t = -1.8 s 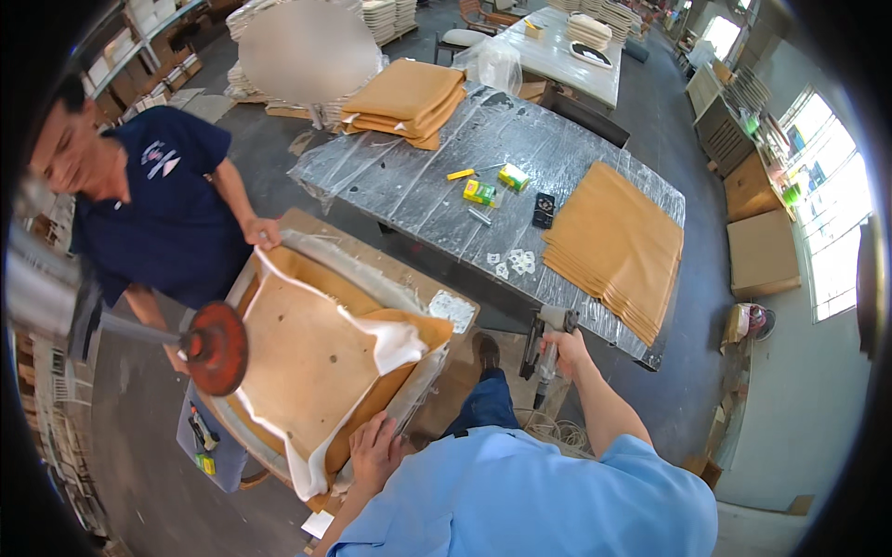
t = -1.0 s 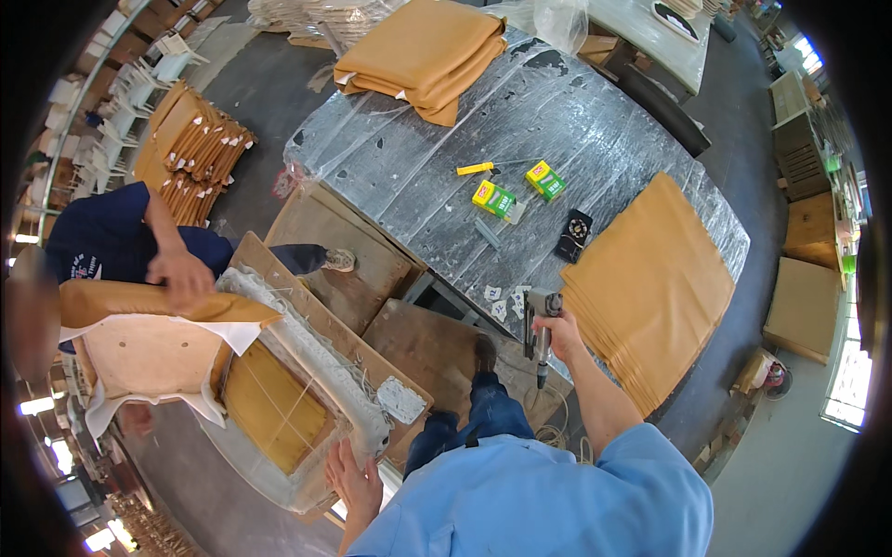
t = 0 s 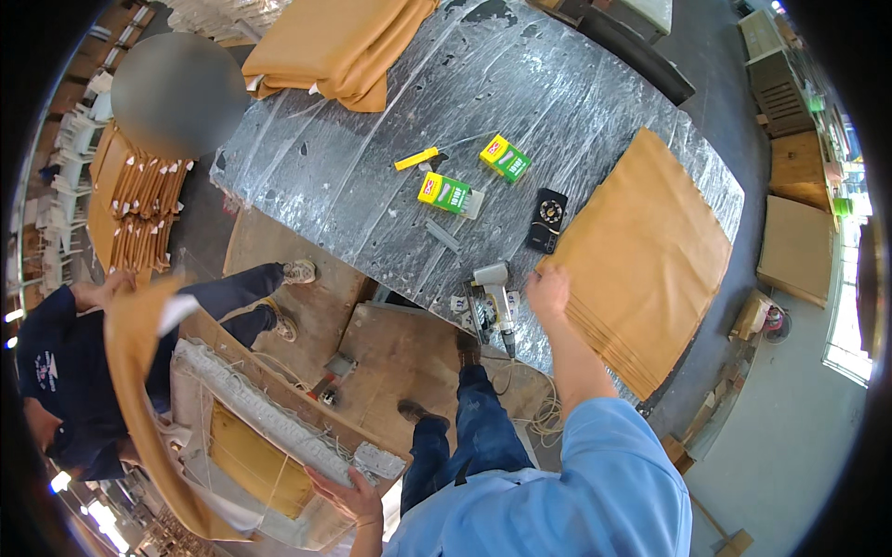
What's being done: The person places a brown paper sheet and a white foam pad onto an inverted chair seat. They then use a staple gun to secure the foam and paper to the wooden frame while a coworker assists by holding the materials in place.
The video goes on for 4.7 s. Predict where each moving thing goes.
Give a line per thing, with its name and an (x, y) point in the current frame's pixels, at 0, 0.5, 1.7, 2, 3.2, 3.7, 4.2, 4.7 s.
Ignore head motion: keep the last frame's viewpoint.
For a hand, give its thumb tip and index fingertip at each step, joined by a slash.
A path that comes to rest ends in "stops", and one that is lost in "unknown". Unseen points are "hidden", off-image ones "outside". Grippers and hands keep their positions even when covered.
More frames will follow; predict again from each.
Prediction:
tan upholstery sheet: (644, 258) (650, 242) (632, 365) (604, 450) hidden (472, 528) (466, 509) (234, 541)
padded swivel seat mold on wooden base: (265, 453) (262, 453) (270, 495) (261, 499) (258, 499) (254, 524) outside outside
left hand: (352, 470)/(305, 467) (366, 471)/(317, 468) (374, 461)/(336, 444) (372, 468)/(339, 452) (352, 511)/(324, 507) (342, 526)/(318, 505) (286, 545)/(293, 524) (219, 504)/(217, 487)
right hand: (525, 274)/(536, 273) (567, 255)/(572, 248) unknown

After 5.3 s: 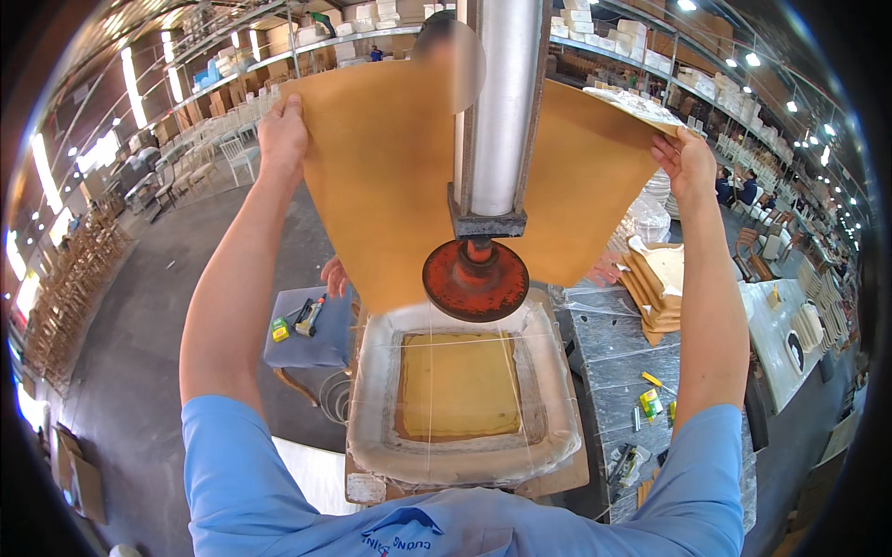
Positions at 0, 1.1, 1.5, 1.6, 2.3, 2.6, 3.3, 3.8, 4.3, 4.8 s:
tan upholstery sheet: (446, 188) (453, 395) (454, 400) (454, 402) (439, 394) (437, 403) (446, 413) (431, 406) (459, 382) hidden
left hand: (294, 95)/(307, 99) (328, 453)/(339, 460) (339, 466)/(340, 465) (343, 470)/(342, 463) (451, 488)/(449, 463) (451, 498)/(449, 476) outside outside outside outside
right hand: (675, 127)/(667, 125) (582, 466)/(578, 465) (578, 440)/(581, 435) (576, 436)/(578, 434) (510, 468)/(517, 455) (484, 484)/(489, 471) (484, 478)/(485, 463) (472, 470)/(477, 459) (506, 468)/(504, 454) (494, 454)/(508, 432)

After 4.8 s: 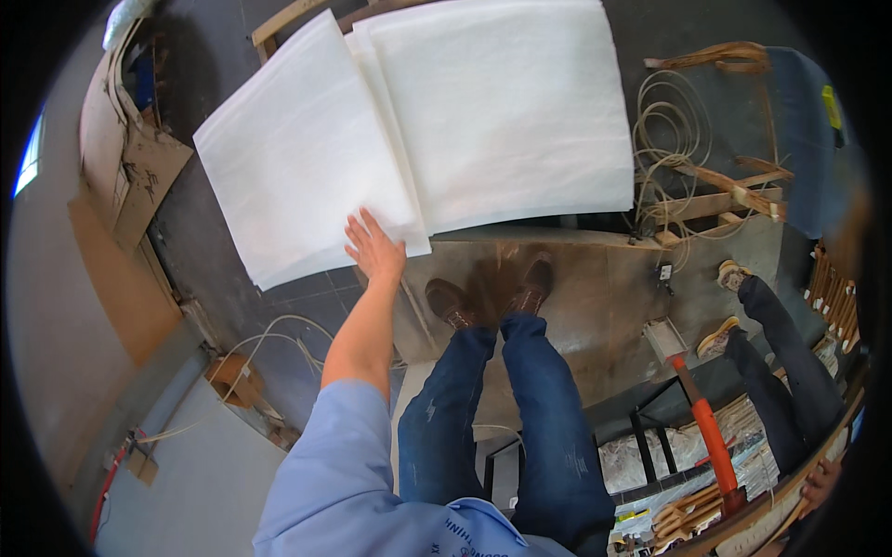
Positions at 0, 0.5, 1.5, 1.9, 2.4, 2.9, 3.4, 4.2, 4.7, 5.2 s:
tan upholstery sheet: hidden hidden hidden hidden (707, 493) (733, 476) (728, 533) stops
wooden seat board with white foam pad: (307, 153) (294, 152) (343, 181) (286, 172) (177, 146) hidden hidden hidden hidden hidden
left hand: (400, 241)/(365, 203) (352, 226)/(354, 206) (401, 258)/(406, 219) (297, 212)/(291, 156) unknown
right hand: outside outside/(678, 554) outside/(694, 551) outside outside/(648, 550) (639, 538)/(653, 534) unknown

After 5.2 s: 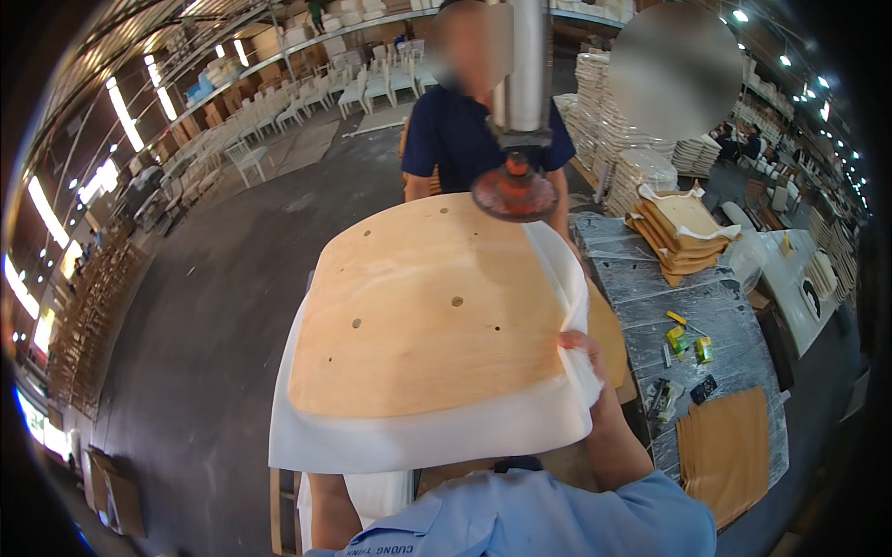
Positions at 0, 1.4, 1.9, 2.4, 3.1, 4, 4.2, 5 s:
wooden seat board with white foam pad: (429, 320) (506, 324) (507, 322) (497, 322) (493, 325) (510, 328) (512, 325) (500, 327)
left hand: (302, 394)/(311, 370) (394, 371)/(413, 373) (410, 388)/(414, 385) (429, 390)/(425, 388) (453, 397)/(428, 389) (403, 394)/(397, 390) (386, 397)/(388, 392) (400, 376)/(404, 392)
right hand: (563, 339)/(550, 334) (588, 340)/(584, 330) (586, 353)/(594, 336) (598, 357)/(602, 338) (604, 364)/(605, 339) (598, 364)/(611, 349) (628, 348)/(626, 349) (608, 347)/(608, 359)

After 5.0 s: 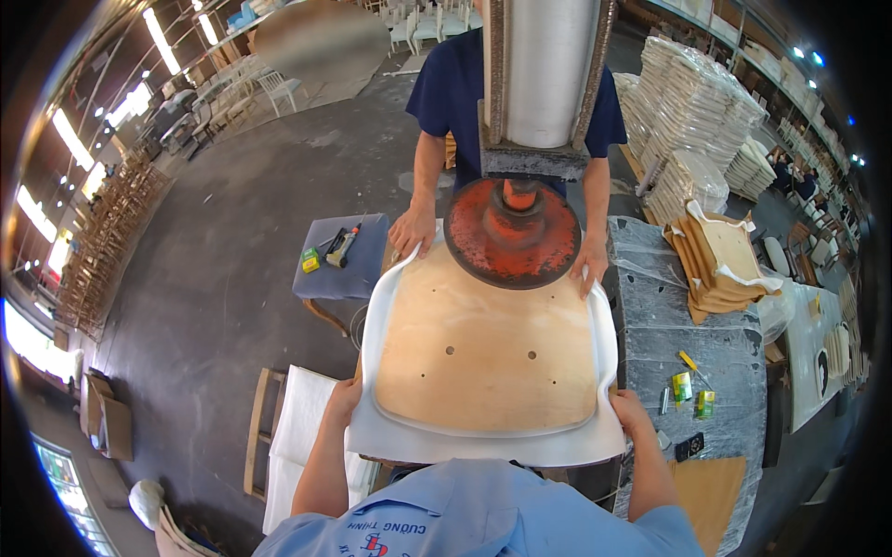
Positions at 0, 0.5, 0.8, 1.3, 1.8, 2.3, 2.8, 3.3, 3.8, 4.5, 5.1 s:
tan upholstery sheet: (498, 347) (498, 347) (498, 347) (498, 347) (498, 347) (498, 347) (498, 347) (498, 347) (498, 347) (493, 349) (480, 344)
left hand: (369, 370)/(373, 383) (366, 369)/(370, 383) (361, 369)/(367, 383) (362, 371)/(368, 388) (367, 375)/(369, 389) (347, 361)/(337, 377) (431, 370)/(431, 340) (435, 385)/(433, 352) (415, 404)/(422, 406) (554, 454)/(559, 457) (575, 416)/(582, 433)
right hand: (602, 389)/(599, 399) (600, 392)/(603, 400) (598, 394)/(600, 403) (600, 394)/(601, 402) (601, 396)/(604, 405) (587, 397)/(591, 411) (522, 370)/(531, 356) (516, 386)/(529, 360) (617, 408)/(624, 390) (580, 428)/(581, 437) (580, 432)/(577, 443)

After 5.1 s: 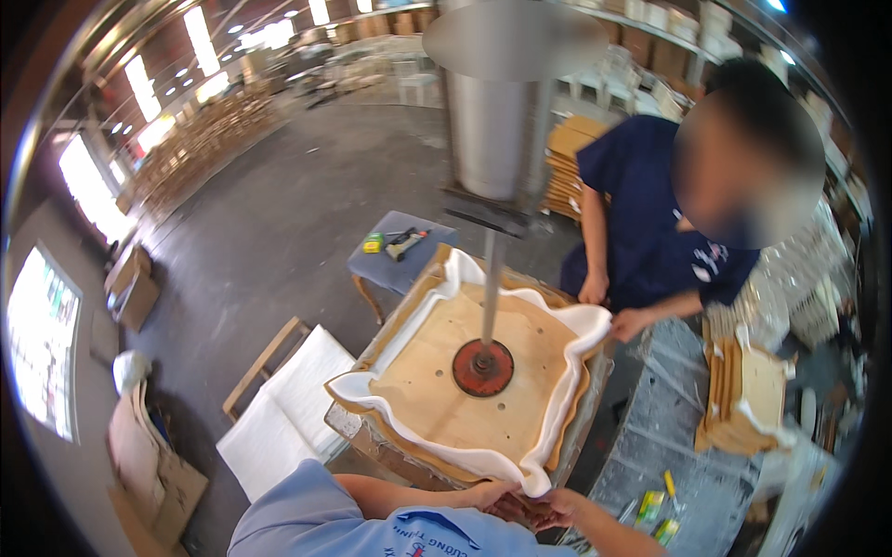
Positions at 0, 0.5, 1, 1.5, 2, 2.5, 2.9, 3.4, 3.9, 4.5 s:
left hand: (526, 481)/(526, 500) (532, 470)/(535, 491) (532, 465)/(533, 486) (387, 428)/(392, 434) (360, 385)/(366, 387) (367, 415)/(362, 418) (375, 404)/(366, 414) (368, 385)/(366, 401) (346, 412)/(358, 433) (397, 432)/(405, 449)
right hand: (525, 499)/(518, 507) (530, 477)/(522, 480) (525, 483)/(528, 472) (533, 487)/(525, 497) (549, 494)/(541, 500) (386, 441)/(380, 443) (380, 405)/(372, 404) (378, 398)/(368, 414) (446, 468)/(427, 465) (460, 460)/(430, 468)

